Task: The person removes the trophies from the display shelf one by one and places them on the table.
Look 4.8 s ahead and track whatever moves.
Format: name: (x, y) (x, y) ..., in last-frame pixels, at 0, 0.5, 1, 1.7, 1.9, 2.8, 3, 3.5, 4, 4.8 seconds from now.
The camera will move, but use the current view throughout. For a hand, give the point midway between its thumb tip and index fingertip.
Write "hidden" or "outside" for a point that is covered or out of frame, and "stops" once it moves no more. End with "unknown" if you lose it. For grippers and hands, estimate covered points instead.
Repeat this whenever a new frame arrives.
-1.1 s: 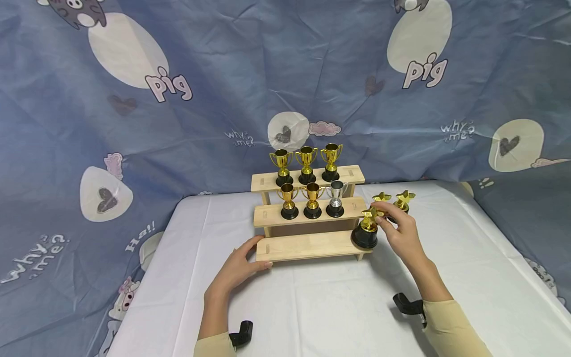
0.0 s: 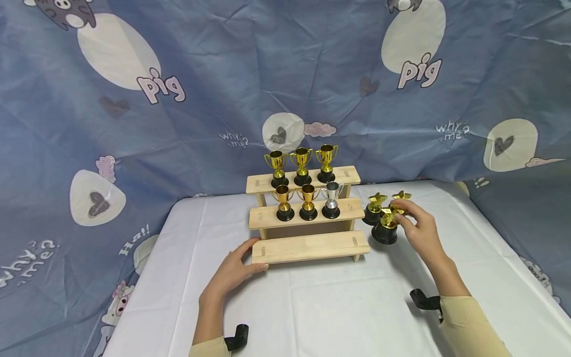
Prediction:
gold star trophy: (386, 226) (394, 227) (401, 227) (412, 224) (413, 223) (419, 216) (420, 214) (419, 207) stops
right hand: (386, 208) (396, 208) (403, 211) (412, 207) (414, 206) (422, 201) (422, 199) (420, 193) (421, 192) (424, 189)

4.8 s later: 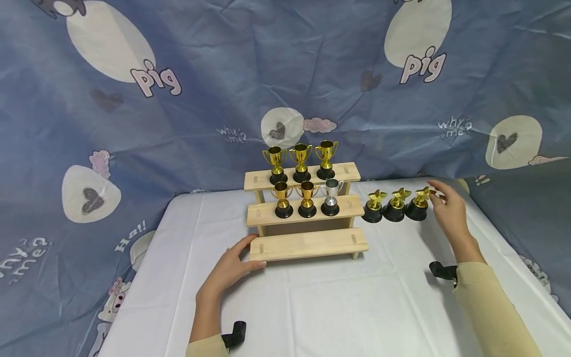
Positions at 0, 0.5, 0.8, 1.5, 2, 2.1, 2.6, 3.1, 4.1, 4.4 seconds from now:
right hand: (424, 187) (425, 187) (423, 186) (400, 190) (386, 194) (384, 194) (374, 196) (365, 197) (343, 193) (341, 190)

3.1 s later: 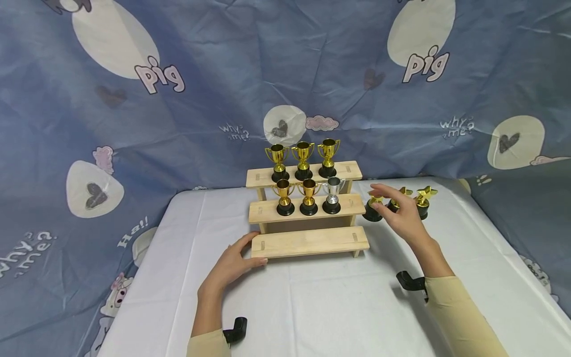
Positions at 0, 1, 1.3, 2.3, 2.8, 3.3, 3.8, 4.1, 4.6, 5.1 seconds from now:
silver cup trophy: (332, 195) (332, 195) (332, 195) (332, 195) (332, 196) (333, 195) (339, 195) (349, 195) (361, 194) (373, 194)
right hand: (366, 195) (345, 191) (343, 189) (336, 187) (334, 188) (335, 188) (341, 187) (350, 186) (364, 185) (377, 186)

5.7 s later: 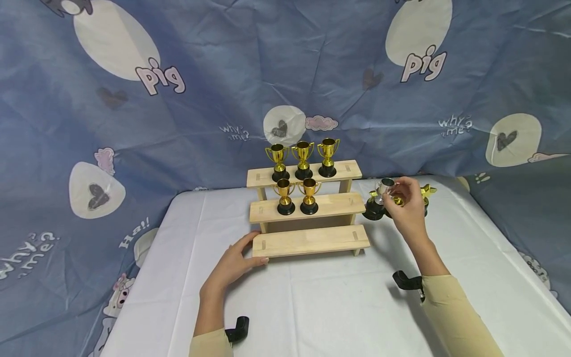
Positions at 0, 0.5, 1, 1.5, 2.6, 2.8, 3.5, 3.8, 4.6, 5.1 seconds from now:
silver cup trophy: (380, 197) (380, 206) (379, 212) (379, 215) (370, 218) (370, 218) (380, 219) (381, 219) (374, 220) (374, 220)
right hand: (384, 188) (381, 197) (381, 203) (380, 208) (364, 210) (364, 211) (375, 209) (375, 209) (378, 205) (366, 197)

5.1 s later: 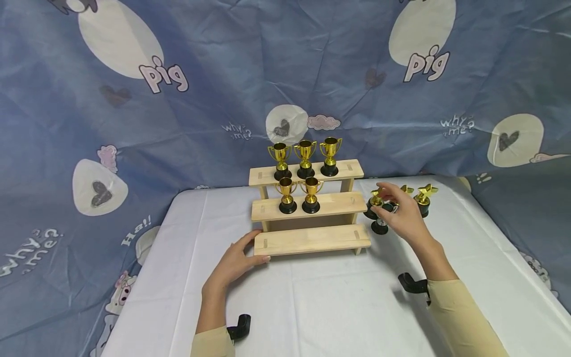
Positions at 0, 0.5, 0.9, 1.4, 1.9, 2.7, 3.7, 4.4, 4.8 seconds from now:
bronze cup trophy: (310, 195) (310, 195) (310, 195) (310, 195) (310, 195) (311, 195) (320, 197) (336, 199) (342, 199)
right hand: (368, 196) (347, 195) (335, 191) (322, 186) (312, 183) (301, 186) (311, 188) (328, 190) (335, 189)

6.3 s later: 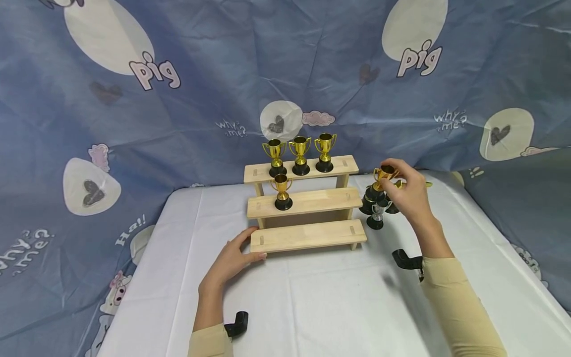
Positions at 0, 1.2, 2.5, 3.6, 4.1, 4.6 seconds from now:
bronze cup trophy: (380, 184) (400, 187) (412, 193) (399, 207) (397, 211) (397, 212)
right hand: (377, 170) (397, 174) (408, 180) (395, 197) (393, 201) (393, 203)

